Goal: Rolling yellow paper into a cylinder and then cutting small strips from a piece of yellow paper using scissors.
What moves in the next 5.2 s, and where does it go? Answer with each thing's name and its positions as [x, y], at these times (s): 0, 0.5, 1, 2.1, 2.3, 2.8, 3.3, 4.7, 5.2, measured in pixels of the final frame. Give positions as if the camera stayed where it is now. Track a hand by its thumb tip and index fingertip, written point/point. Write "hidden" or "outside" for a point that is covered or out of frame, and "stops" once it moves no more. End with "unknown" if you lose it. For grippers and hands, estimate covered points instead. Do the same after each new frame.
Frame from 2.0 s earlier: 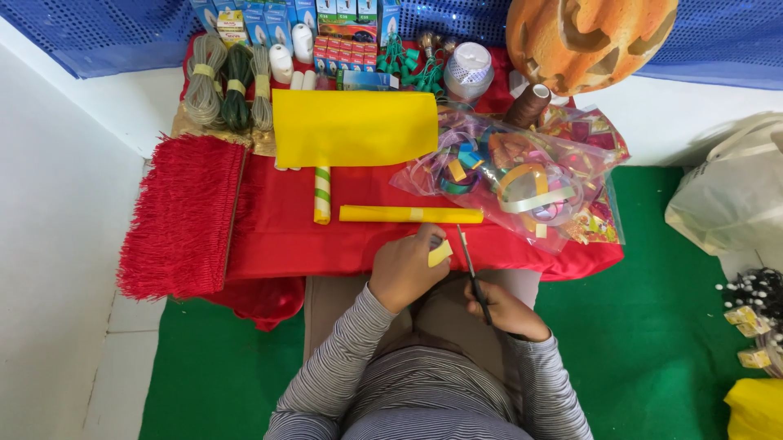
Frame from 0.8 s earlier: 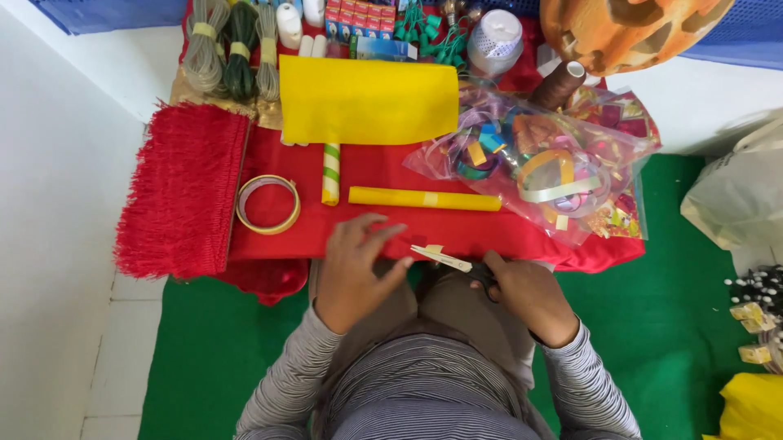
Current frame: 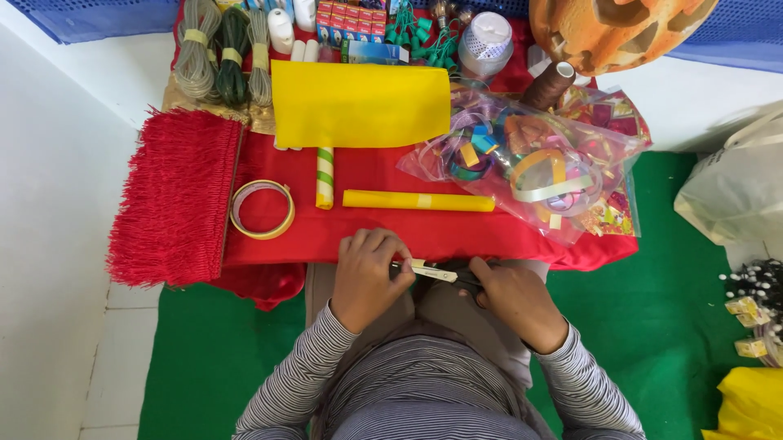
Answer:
scissors with black and red handles: [455, 279] [492, 244] [490, 223] [496, 227] stops
rolled yellow paper tube: [418, 200] [418, 200] [418, 200] [418, 200] [418, 200] [417, 195] [399, 206] [442, 278] [436, 288]
small piece of masking tape: [416, 263] [363, 229] [373, 227] [444, 270] [456, 262] [491, 238] [499, 228] [511, 228] [504, 224]
left hand: [406, 263]/[402, 259] [351, 232]/[348, 230] [361, 231]/[359, 229] [438, 274]/[437, 267] [442, 254]/[446, 245] [424, 201]/[440, 185] [411, 208]/[423, 198] [435, 284]/[445, 277] [439, 280]/[448, 288]
right hand: [481, 299]/[478, 277] [517, 273]/[515, 249] [519, 238]/[505, 220] [447, 270]/[447, 265] [459, 267]/[460, 264] [491, 253]/[497, 239] [492, 247]/[503, 228] [451, 268]/[500, 236] [448, 270]/[505, 228]

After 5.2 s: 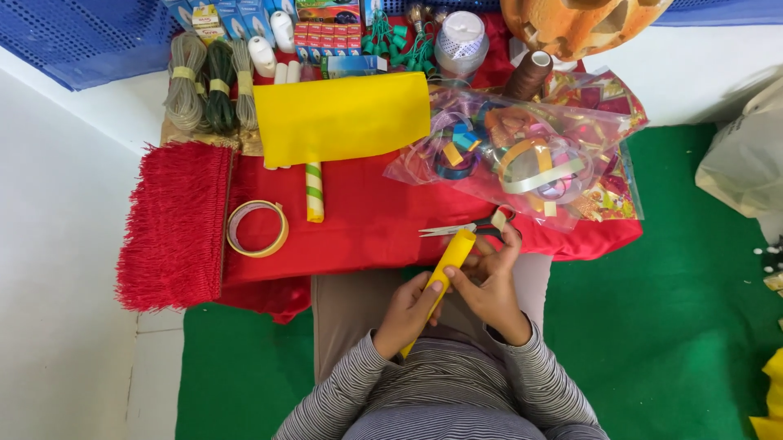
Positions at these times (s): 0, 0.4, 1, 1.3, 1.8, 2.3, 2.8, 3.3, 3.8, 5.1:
small piece of masking tape: [498, 220] [516, 214] [507, 233] [531, 218] [519, 224] [471, 269] [459, 273] stops
left hand: [439, 282]/[450, 289] [437, 281]/[452, 282] [440, 290]/[450, 289] [442, 295]/[452, 284] [448, 283]/[455, 286] [448, 281]/[451, 280] stops
right hand: [447, 270]/[500, 224] [453, 264]/[517, 214] [445, 280]/[507, 230] [458, 273]/[532, 219] [474, 268]/[521, 223] [479, 269]/[474, 268] [465, 267]/[463, 276] [464, 263]/[462, 274] [463, 264]/[460, 273] [455, 264]/[462, 272]

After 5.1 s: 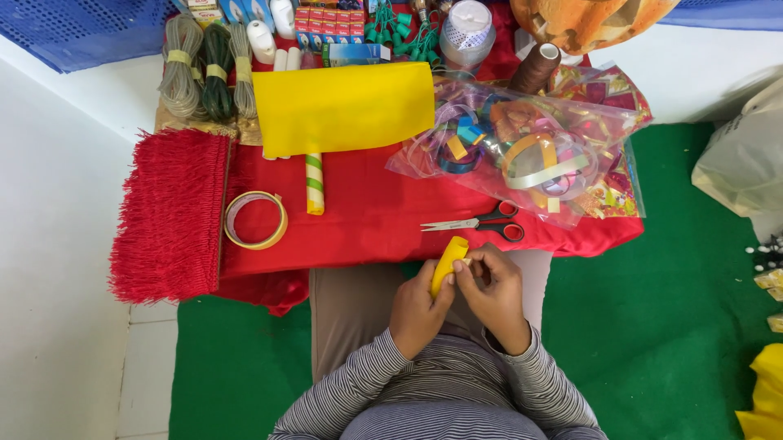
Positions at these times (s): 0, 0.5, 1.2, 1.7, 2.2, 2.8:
right hand: [456, 259]/[463, 267] [465, 259]/[456, 255] [455, 264]/[455, 250] [456, 260]/[453, 252] stops

